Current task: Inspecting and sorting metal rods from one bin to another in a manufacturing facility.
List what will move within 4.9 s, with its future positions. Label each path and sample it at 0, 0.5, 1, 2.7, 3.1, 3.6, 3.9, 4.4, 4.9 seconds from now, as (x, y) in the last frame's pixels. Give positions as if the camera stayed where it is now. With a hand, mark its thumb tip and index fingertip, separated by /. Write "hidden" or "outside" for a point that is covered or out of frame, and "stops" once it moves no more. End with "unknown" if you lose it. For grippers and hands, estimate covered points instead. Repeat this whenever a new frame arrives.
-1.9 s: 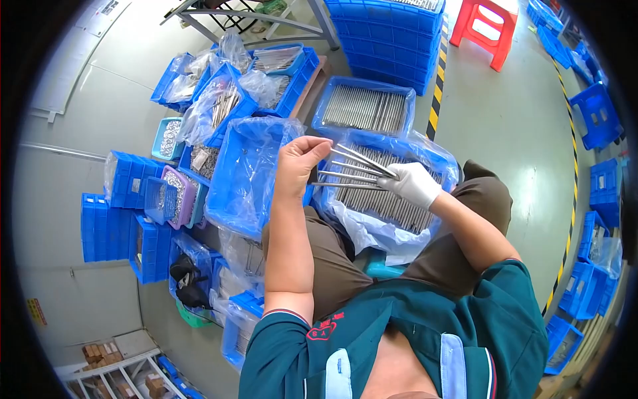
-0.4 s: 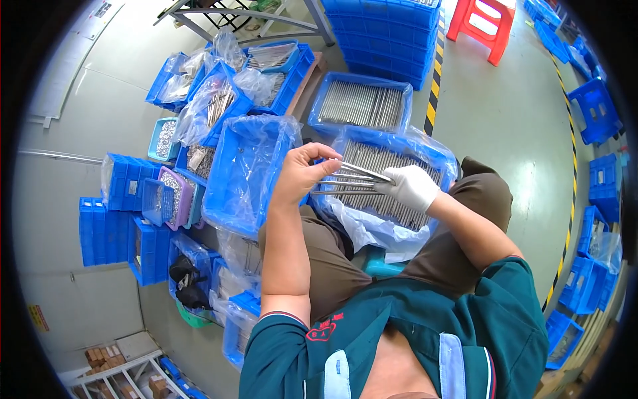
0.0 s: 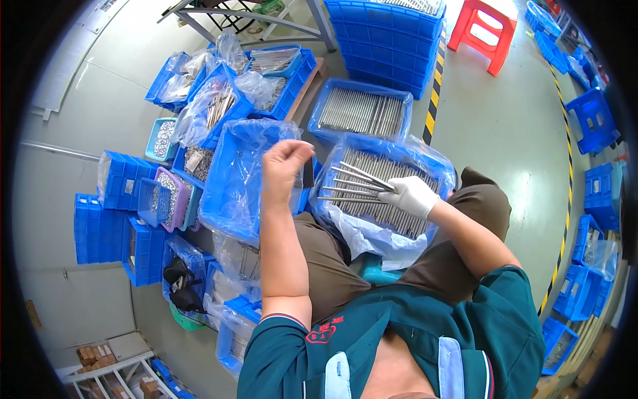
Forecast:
bunch of metal rods: (363, 187) (381, 170) (356, 114) hidden hidden hidden hidden hidden hidden
bunch of metal rods: hidden hidden hidden hidden hidden hidden hidden (363, 167) (386, 192)
left hand: (311, 148)/(311, 146) (290, 139)/(294, 138) (284, 147)/(290, 148) (260, 147)/(271, 153) (269, 150)/(279, 151) (255, 156)/(261, 157) (248, 159)/(256, 159) (249, 159)/(257, 159) (259, 152)/(268, 152)
right hand: (379, 196)/(389, 196) (379, 181)/(373, 183) (352, 120)/(348, 124) (340, 102)/(345, 99) (362, 169)/(370, 169) (345, 175)/(362, 167) (348, 172)/(365, 169) (361, 174)/(369, 168) (376, 172)/(378, 174)

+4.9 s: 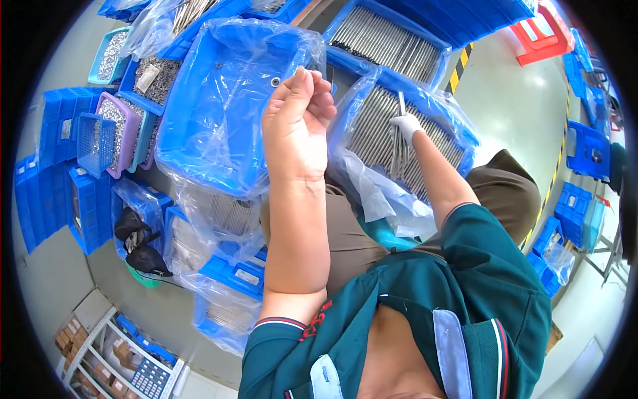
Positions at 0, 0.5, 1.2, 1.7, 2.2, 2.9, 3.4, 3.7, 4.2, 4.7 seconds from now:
bunch of metal rods: (400, 142) (468, 106) (487, 88) (472, 122) (472, 131) (476, 134) (468, 153) (466, 159) (497, 146) (527, 139)
left hand: (301, 73)/(312, 76) (363, 88)/(374, 96) (408, 78)/(423, 87) (415, 110)/(420, 97) (447, 108)/(448, 102) (410, 83)/(411, 95) (443, 103)/(449, 100) (458, 111)/(459, 113) (449, 91)/(446, 94) (492, 188)/(513, 185)
right hand: (393, 117)/(393, 120) (520, 82)/(510, 91) (468, 121)/(463, 127) (475, 148)/(455, 152) (472, 157)/(451, 158) (468, 149)/(457, 158) (474, 167)/(454, 183) (473, 173)/(451, 191) (486, 187)/(472, 189) (515, 137)/(507, 140)

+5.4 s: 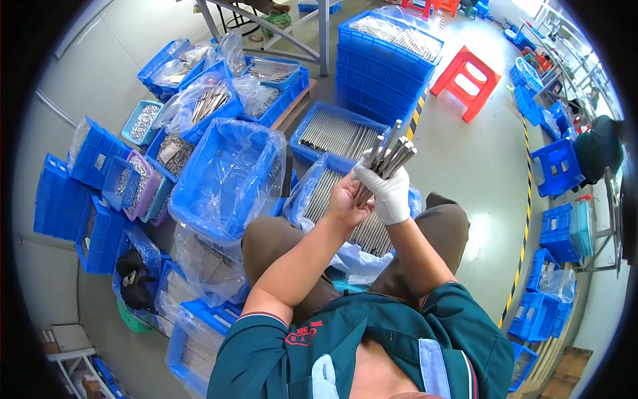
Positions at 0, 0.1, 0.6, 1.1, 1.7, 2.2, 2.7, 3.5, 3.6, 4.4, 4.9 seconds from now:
bunch of metal rods: (381, 167) (380, 170) (358, 220) (344, 247) (353, 202) (368, 168) (366, 163) (367, 161) (370, 156) (374, 164) (373, 166)
left hand: (350, 168)/(374, 172) (352, 174)/(370, 183) (337, 199)/(331, 208) (349, 210)/(341, 213) (310, 147)/(315, 159) (305, 145)/(316, 147) (299, 138)/(318, 138) (320, 136)/(319, 125) (315, 132)/(323, 125) (322, 146)/(321, 148) (333, 153)/(330, 152)
right hand: (360, 169)/(366, 156) (364, 160)/(370, 148) (394, 200)/(377, 209) (358, 253)/(344, 261) (360, 225)/(363, 234) (373, 192)/(376, 197) (373, 189)/(375, 186) (375, 185)/(383, 182) (375, 183)/(380, 180) (381, 188)/(385, 185) (379, 191)/(384, 186)

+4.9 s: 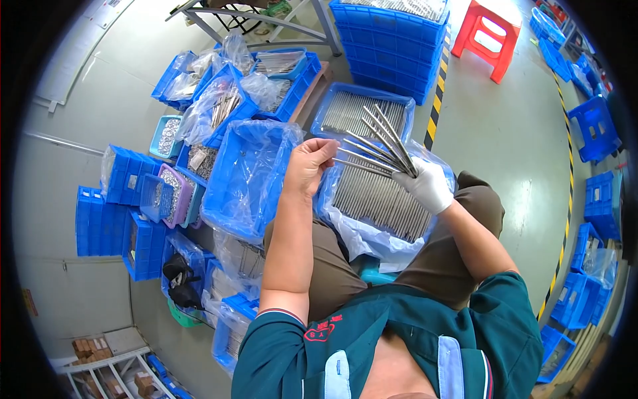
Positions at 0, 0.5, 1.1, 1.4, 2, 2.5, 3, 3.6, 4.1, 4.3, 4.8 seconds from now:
bunch of metal rods: (384, 150) (384, 151) (381, 155) (381, 157) (378, 162) (379, 161) (379, 161) (367, 177) (370, 183) (368, 185) (365, 187)
left hand: (336, 144)/(334, 143) (325, 139)/(324, 142) (342, 145)/(341, 143) (353, 157)/(351, 154) (335, 145)/(334, 146) (337, 147)/(335, 145) (331, 143)/(330, 143) (325, 136)/(329, 140) (335, 150)/(335, 149) (345, 166)/(345, 162) (329, 155)/(329, 150)
right hand: (395, 176)/(401, 169) (395, 177)/(404, 173) (391, 179)/(402, 177) (391, 179)/(401, 178) (391, 178)/(403, 177) (392, 179)/(405, 178) (393, 178)/(405, 176) (387, 186)/(383, 194) (389, 197)/(388, 204) (390, 198)/(388, 207) (385, 203)/(383, 207)

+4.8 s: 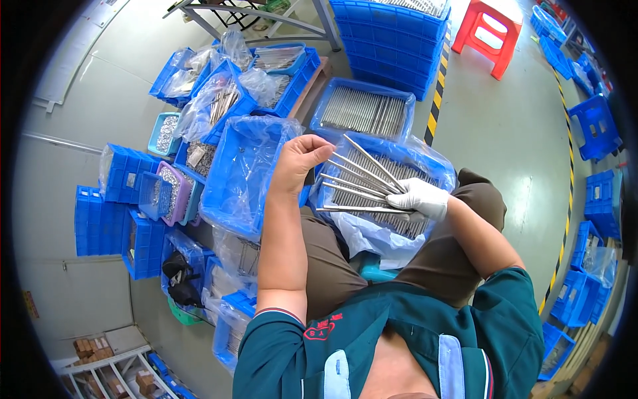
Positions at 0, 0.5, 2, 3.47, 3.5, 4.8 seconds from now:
bunch of metal rods: (367, 184) (366, 184) (374, 157) (363, 110) (362, 109) hidden
left hand: (330, 151)/(331, 146) (341, 157)/(337, 155) (299, 135)/(303, 138) (273, 144)/(284, 150) (272, 145)/(283, 150) (267, 140)/(281, 145)
right hand: (387, 200)/(384, 204) (385, 199)/(383, 201) (387, 181)/(383, 187) (365, 113)/(373, 112) (364, 113)/(372, 111) (358, 99)/(362, 96)

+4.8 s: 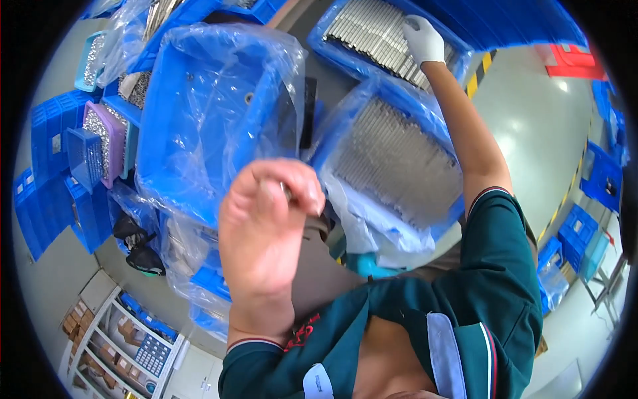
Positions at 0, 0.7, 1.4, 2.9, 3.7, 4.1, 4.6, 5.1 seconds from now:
bunch of metal rods: hidden hidden hidden (503, 174) (476, 193) (472, 211) (459, 226) (468, 214)
left hand: (265, 192)/(298, 184) (303, 159)/(322, 153) (406, 140)/(409, 147) (410, 136)/(439, 153) (396, 160)/(409, 154) (438, 201)/(448, 194) (412, 184)/(434, 185) (394, 174)/(397, 187)
right hand: (406, 26)/(410, 22) (422, 181)/(426, 180) (427, 169)/(433, 177) (454, 234)/(441, 234) (464, 228)/(451, 227) (467, 236)/(446, 233) (465, 244)/(443, 246) (467, 233)/(452, 233)

